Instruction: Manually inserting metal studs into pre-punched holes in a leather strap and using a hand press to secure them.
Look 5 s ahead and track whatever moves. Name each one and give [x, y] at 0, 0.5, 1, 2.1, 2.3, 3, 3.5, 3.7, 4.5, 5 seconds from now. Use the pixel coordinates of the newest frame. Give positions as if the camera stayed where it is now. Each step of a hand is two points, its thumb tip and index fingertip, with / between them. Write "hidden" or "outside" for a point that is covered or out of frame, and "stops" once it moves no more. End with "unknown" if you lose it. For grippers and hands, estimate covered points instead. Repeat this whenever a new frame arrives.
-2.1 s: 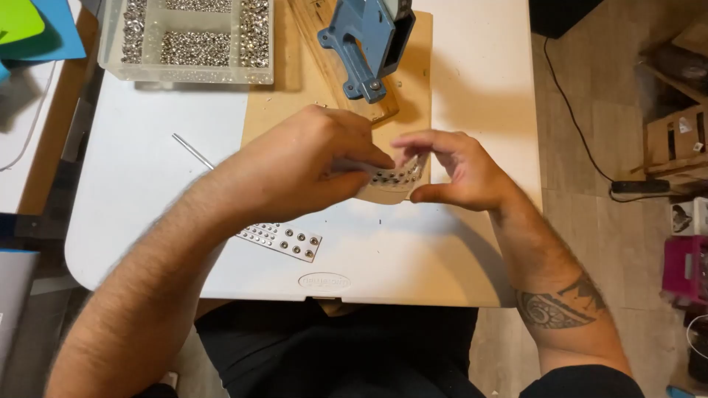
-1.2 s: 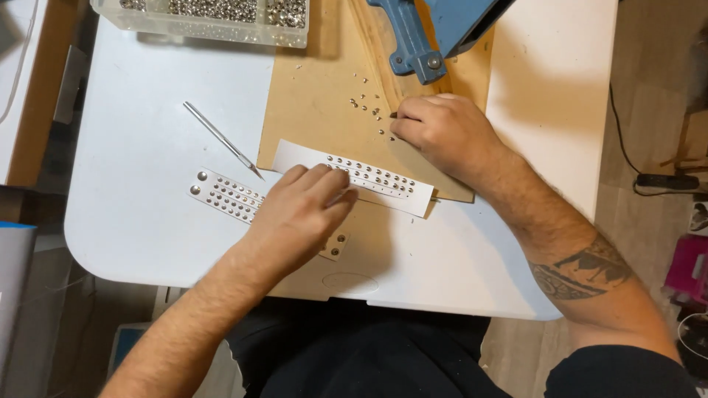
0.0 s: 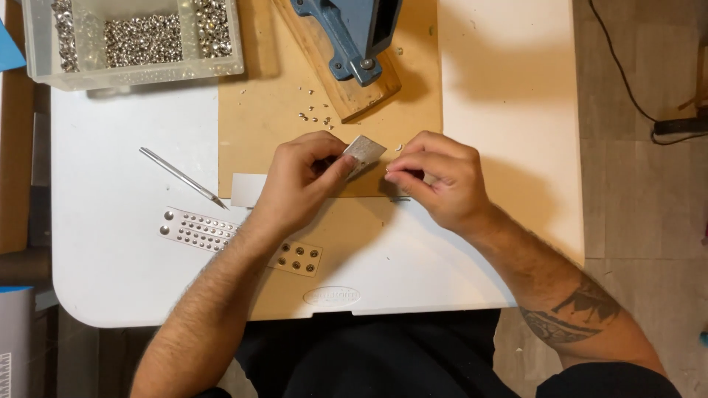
white leather strap with partial stud rows: [337, 166] [328, 171] [332, 175] [332, 165] [289, 186] [297, 188] [271, 180] [273, 177] [262, 162] [290, 150]
left hand: [351, 159]/[352, 161] [355, 166]/[358, 162] [357, 171]/[362, 167] [336, 167]/[334, 181] [329, 165]/[322, 186] [276, 193]/[282, 184] [311, 198]/[306, 211] [316, 190]/[312, 203] [334, 169]/[324, 173] [310, 151]/[309, 138]
right hand: [385, 169]/[388, 169] [359, 162]/[360, 165] [356, 164]/[373, 158] [343, 153]/[349, 168] [346, 162]/[338, 160] [323, 117]/[335, 125] [322, 141]/[335, 139] [342, 168]/[348, 166] [362, 165]/[368, 164] [338, 174]/[342, 173]

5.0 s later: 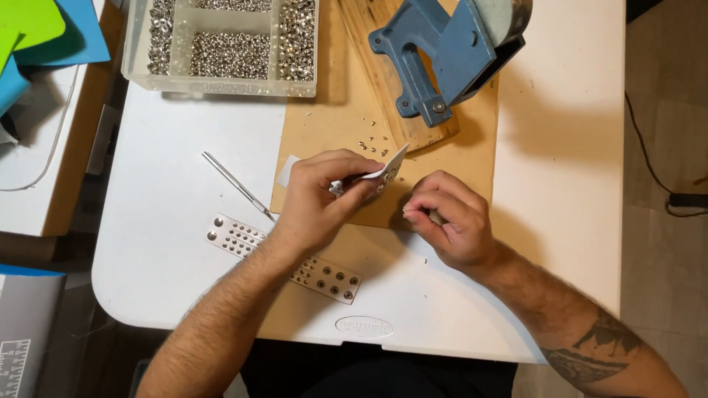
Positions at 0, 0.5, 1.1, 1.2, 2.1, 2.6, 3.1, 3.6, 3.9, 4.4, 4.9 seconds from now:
white leather strap with partial stud rows: [360, 180] [364, 186] [364, 190] [364, 190] [365, 194] [368, 200] [370, 195] [359, 192] [313, 170] [286, 157] [316, 168]
left hand: [378, 183]/[381, 171] [372, 191]/[369, 173] [372, 191]/[369, 175] [372, 190]/[369, 175] [370, 194]/[372, 183] [369, 200]/[364, 186] [369, 195]/[371, 183] [353, 187]/[358, 175] [301, 157]/[297, 149] [280, 139]/[265, 127] [312, 157]/[302, 143]
right hand: [405, 209]/[406, 209] [372, 188]/[387, 192] [372, 186]/[380, 186] [375, 186]/[382, 184] [373, 186]/[389, 157] [374, 191]/[388, 154] [378, 189]/[386, 151] [389, 167]/[399, 134] [384, 170]/[386, 170] [326, 191]/[341, 182] [342, 165]/[341, 168]

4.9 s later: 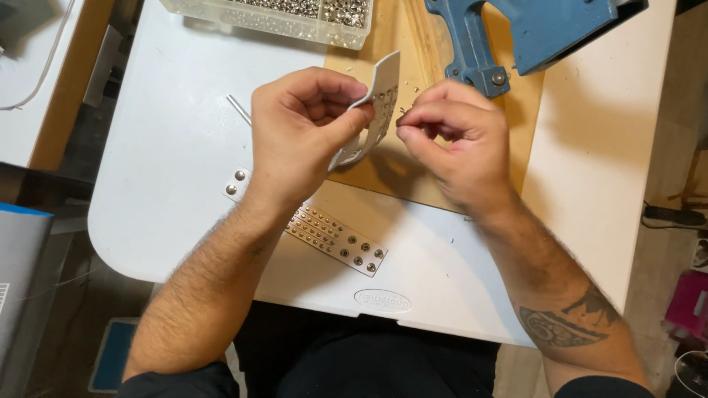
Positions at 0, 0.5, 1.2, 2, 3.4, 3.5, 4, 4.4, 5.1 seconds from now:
white leather strap with partial stud rows: [373, 122] [383, 127] [389, 132] [374, 115] [384, 120] [386, 121] [388, 123] [390, 123] [397, 129]
left hand: [370, 109]/[363, 91] [384, 121]/[378, 111] [383, 129]/[387, 117] [373, 108]/[365, 92] [385, 120]/[372, 100] [387, 123]/[374, 103] [388, 124]/[381, 111] [384, 125]/[384, 115] [388, 130]/[390, 117]
right hand: [400, 124]/[400, 126] [395, 118]/[405, 115] [392, 122]/[407, 77] [435, 95]/[435, 97] [403, 122]/[400, 122] [400, 120]/[404, 119] [395, 123]/[421, 115] [392, 125]/[424, 113] [392, 135]/[405, 92]

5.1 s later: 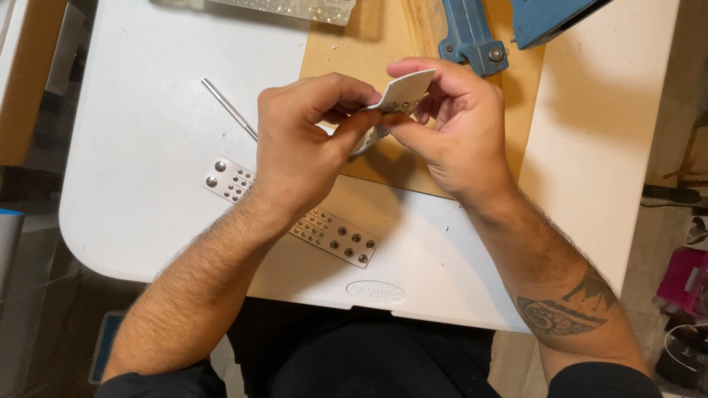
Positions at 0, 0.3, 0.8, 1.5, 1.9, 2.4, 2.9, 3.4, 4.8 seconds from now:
white leather strap with partial stud rows: [385, 113] [392, 111] [367, 90] [369, 88] [369, 92] [369, 94] [370, 95] [369, 97] [383, 97]
left hand: [375, 115]/[376, 101] [389, 115]/[379, 110] [360, 88]/[348, 73] [362, 96]/[348, 72] [370, 99]/[355, 80] [374, 105]/[359, 89] [372, 105]/[359, 87] [373, 106]/[360, 95] [361, 100]/[369, 85]
right hand: [380, 120]/[392, 71] [390, 112]/[394, 98] [423, 74]/[420, 76] [402, 90]/[410, 86] [377, 95]/[384, 96] [377, 95]/[384, 96] [385, 102]/[385, 102] [379, 102]/[382, 110] [366, 121]/[387, 110]

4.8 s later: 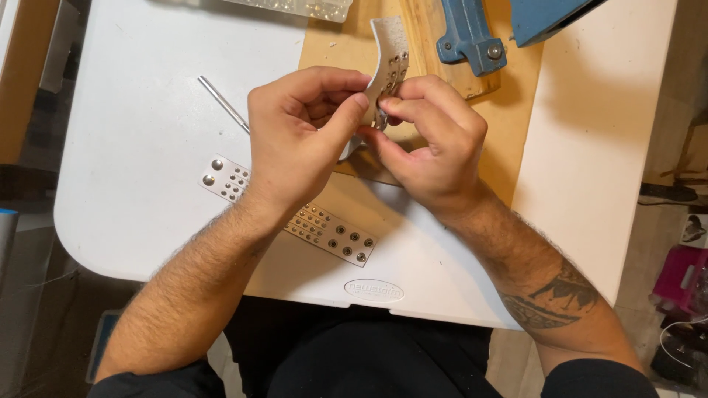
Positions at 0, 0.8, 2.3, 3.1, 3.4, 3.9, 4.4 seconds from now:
white leather strap with partial stud rows: [382, 94] [393, 108] [391, 118] [387, 115] [380, 82] [339, 75] [344, 79]
left hand: [359, 97]/[367, 82] [378, 101]/[378, 93] [358, 97]/[379, 102] [364, 97]/[379, 95] [399, 121]/[380, 64] [345, 77]/[334, 40] [360, 89]/[341, 50]
right hand: [365, 118]/[386, 107] [400, 91]/[398, 91] [394, 112]/[387, 110] [392, 99]/[379, 100] [406, 100]/[383, 85] [425, 81]/[427, 82] [410, 55]/[419, 59]

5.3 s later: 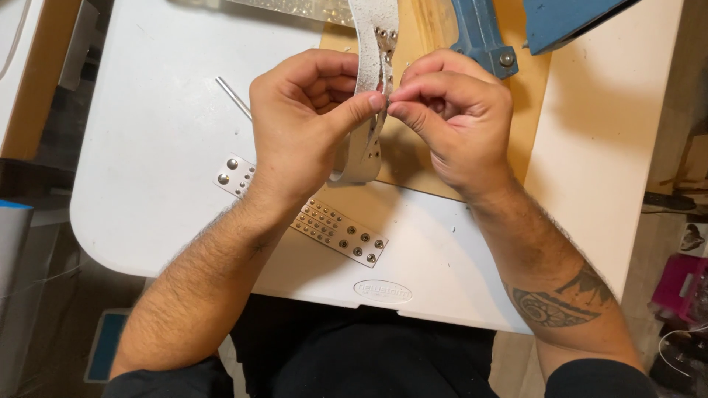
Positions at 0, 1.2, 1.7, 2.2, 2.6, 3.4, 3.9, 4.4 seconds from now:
white leather strap with partial stud rows: [373, 88] [374, 89] [379, 89] [379, 92] [382, 93] [379, 94] [388, 92] [356, 92]
left hand: [387, 99]/[365, 70] [393, 102]/[377, 71] [389, 105]/[381, 82] [387, 106]/[379, 85] [393, 109]/[385, 91] [393, 106]/[384, 86] [403, 116]/[391, 101] [367, 91]/[359, 76]
right hand: [385, 99]/[396, 99] [384, 98]/[394, 99] [387, 102]/[400, 103] [386, 110]/[403, 106] [391, 108]/[406, 106] [390, 106]/[399, 95] [391, 98]/[403, 100] [446, 123]/[445, 119]

